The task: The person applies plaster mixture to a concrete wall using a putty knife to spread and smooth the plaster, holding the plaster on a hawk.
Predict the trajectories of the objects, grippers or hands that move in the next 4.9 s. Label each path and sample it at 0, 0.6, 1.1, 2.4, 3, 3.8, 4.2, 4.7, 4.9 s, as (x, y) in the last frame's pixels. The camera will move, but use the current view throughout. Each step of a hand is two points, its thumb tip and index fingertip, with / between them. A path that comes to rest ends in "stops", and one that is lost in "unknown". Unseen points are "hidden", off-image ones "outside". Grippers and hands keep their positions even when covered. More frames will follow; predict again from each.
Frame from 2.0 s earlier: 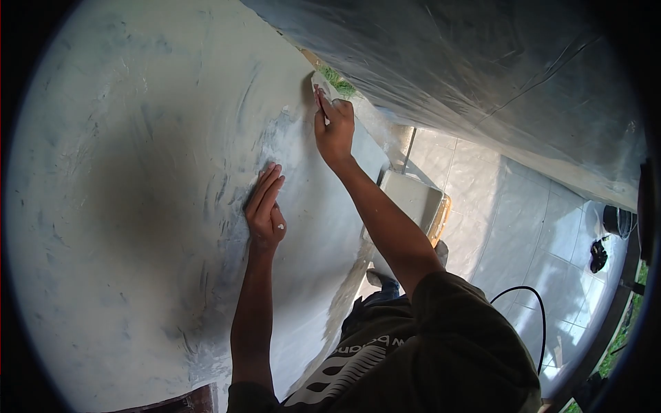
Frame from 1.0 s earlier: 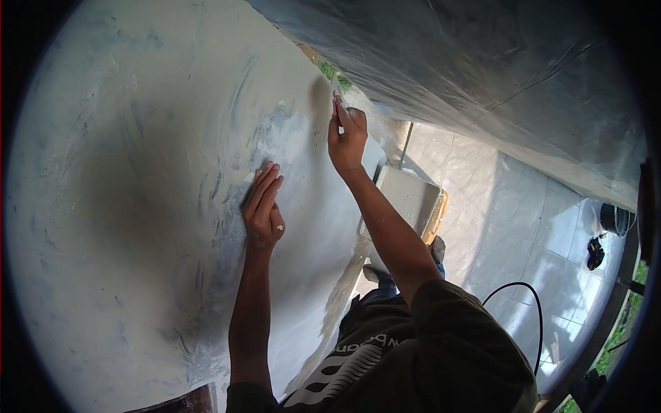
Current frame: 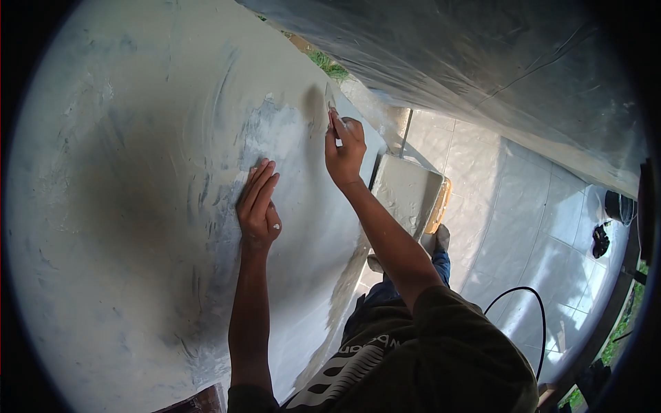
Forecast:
plaster-covered red putty knife: (332, 107) (337, 96) (339, 105) (319, 117) (323, 145) (402, 201) (396, 273) (407, 271) (415, 248)
left hand: (266, 198)/(276, 175) (266, 197)/(278, 176) (269, 196)/(281, 174) (286, 179)/(295, 155) (285, 179)/(295, 154) (303, 234)/(304, 210) (300, 298)/(298, 282) (319, 290)/(318, 276) (333, 276)/(333, 261)
right hand: (330, 130)/(329, 113) (333, 118)/(332, 101) (336, 128)/(335, 111) (320, 141)/(318, 124) (328, 163)/(326, 147) (406, 212)/(400, 202) (398, 279)/(395, 271) (410, 281)/(408, 272) (418, 259)/(415, 251)

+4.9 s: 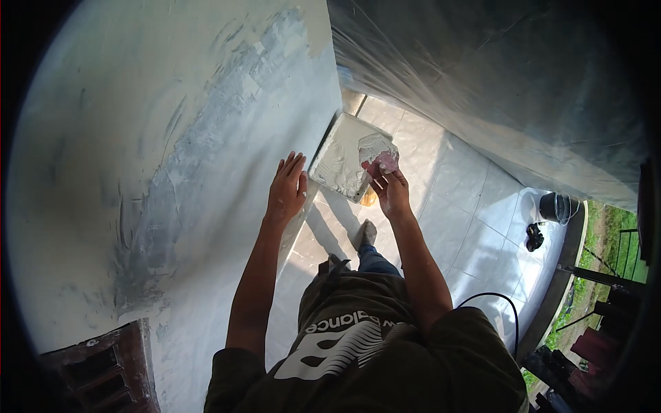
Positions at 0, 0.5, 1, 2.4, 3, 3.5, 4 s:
plaster-covered red putty knife: (380, 157) (370, 176) (344, 190) (350, 177) (336, 174) (326, 173) (339, 154)
left hand: (302, 173)/(304, 158) (319, 180)/(320, 168) (316, 198)/(317, 188) (312, 204)/(314, 194) (312, 205)/(314, 196) (309, 207)/(310, 199) (309, 211)/(310, 201)
right hand: (383, 168)/(380, 161) (372, 183)/(370, 181) (340, 201)/(339, 196) (350, 180)/(352, 181) (336, 177)/(338, 179) (326, 177)/(328, 179) (337, 159)/(337, 153)

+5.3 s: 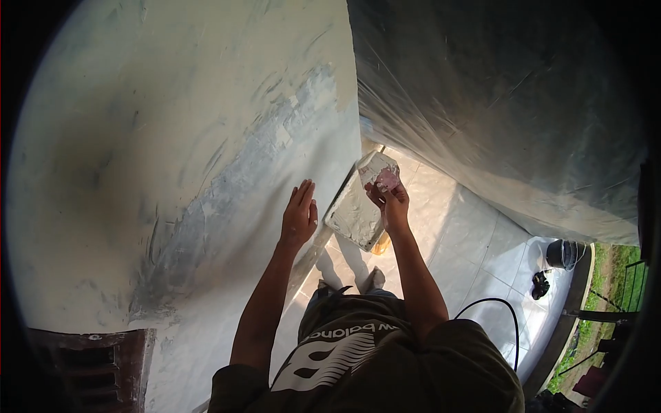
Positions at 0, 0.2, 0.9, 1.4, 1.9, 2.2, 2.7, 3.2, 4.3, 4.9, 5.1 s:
plaster-covered red putty knife: (381, 174) (369, 147) (318, 87) (325, 81) (334, 82) (328, 104) (323, 108) (318, 111) (331, 88) (333, 71) (303, 96)
left hand: (311, 202)/(313, 184) (300, 175)/(303, 155) (285, 155)/(295, 139) (285, 159)/(295, 145) (285, 159)/(296, 146) (286, 159)/(296, 146) (288, 150)/(297, 139) (290, 151)/(298, 141) (292, 151)/(302, 135) stops
right hand: (380, 184)/(381, 176) (368, 157)/(369, 147) (316, 106)/(318, 92) (321, 100)/(326, 87) (332, 97)/(334, 90) (325, 119)/(328, 105) (323, 120)/(326, 106) (317, 121)/(319, 110) (325, 106)/(329, 92) (323, 92)/(327, 79) (301, 117)/(304, 101)

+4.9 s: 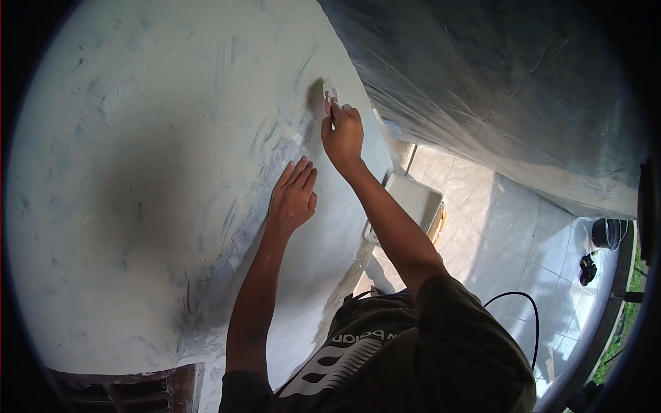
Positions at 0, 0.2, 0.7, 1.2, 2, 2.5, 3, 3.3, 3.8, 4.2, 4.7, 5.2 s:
plaster-covered red putty knife: (329, 98) (305, 132) (297, 136) (301, 135) (332, 99) (334, 103) (338, 101) (311, 150) (319, 152) (329, 122) (337, 104) (333, 99)
right hand: (325, 124)/(326, 108) (308, 155)/(308, 137) (299, 161)/(301, 141) (303, 159)/(305, 140) (329, 121)/(330, 106) (330, 126)/(332, 109) (332, 123)/(333, 111) (315, 168)/(316, 149) (325, 169)/(323, 152) (326, 143)/(328, 127) (337, 125)/(338, 112) (331, 121)/(333, 108)

